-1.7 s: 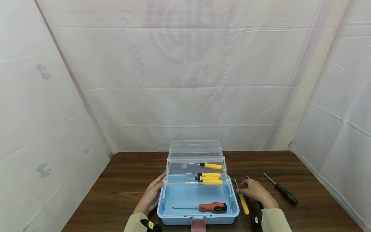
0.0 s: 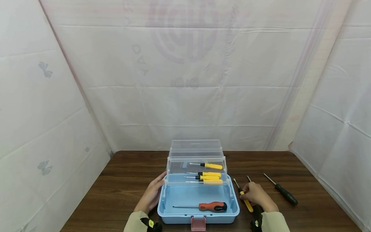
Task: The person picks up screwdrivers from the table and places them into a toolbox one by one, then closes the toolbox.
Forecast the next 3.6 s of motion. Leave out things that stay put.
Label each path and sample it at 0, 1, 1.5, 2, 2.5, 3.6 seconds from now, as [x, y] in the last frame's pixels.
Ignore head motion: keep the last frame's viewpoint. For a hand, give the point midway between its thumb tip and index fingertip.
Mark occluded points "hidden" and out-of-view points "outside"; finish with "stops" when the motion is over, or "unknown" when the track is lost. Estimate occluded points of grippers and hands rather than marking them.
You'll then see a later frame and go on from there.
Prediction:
yellow-handled screwdriver: [244, 197] [244, 192] [244, 189] [244, 185] [245, 179] [239, 168]
right hand: [239, 197] [239, 191] [239, 187] [239, 184] [239, 179] [232, 168]

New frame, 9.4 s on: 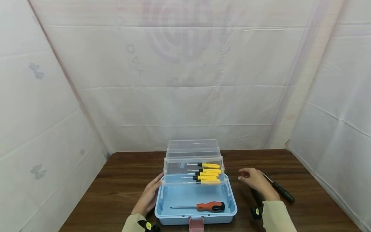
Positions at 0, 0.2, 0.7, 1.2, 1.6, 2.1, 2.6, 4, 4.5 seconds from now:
dark green-handled screwdriver: [257, 196] [257, 196] [257, 196] [257, 195] [257, 195] [257, 194] [257, 194] [256, 190] [252, 181]

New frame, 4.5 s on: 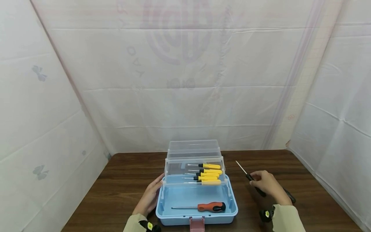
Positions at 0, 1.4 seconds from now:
dark green-handled screwdriver: [253, 181] [226, 155]
right hand: [247, 180] [222, 157]

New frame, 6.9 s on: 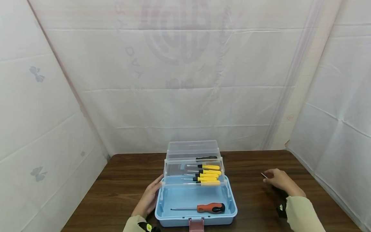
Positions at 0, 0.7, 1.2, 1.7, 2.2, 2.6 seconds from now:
dark green-handled screwdriver: [278, 189] [277, 187] [278, 188] [277, 188] [272, 184] [267, 180]

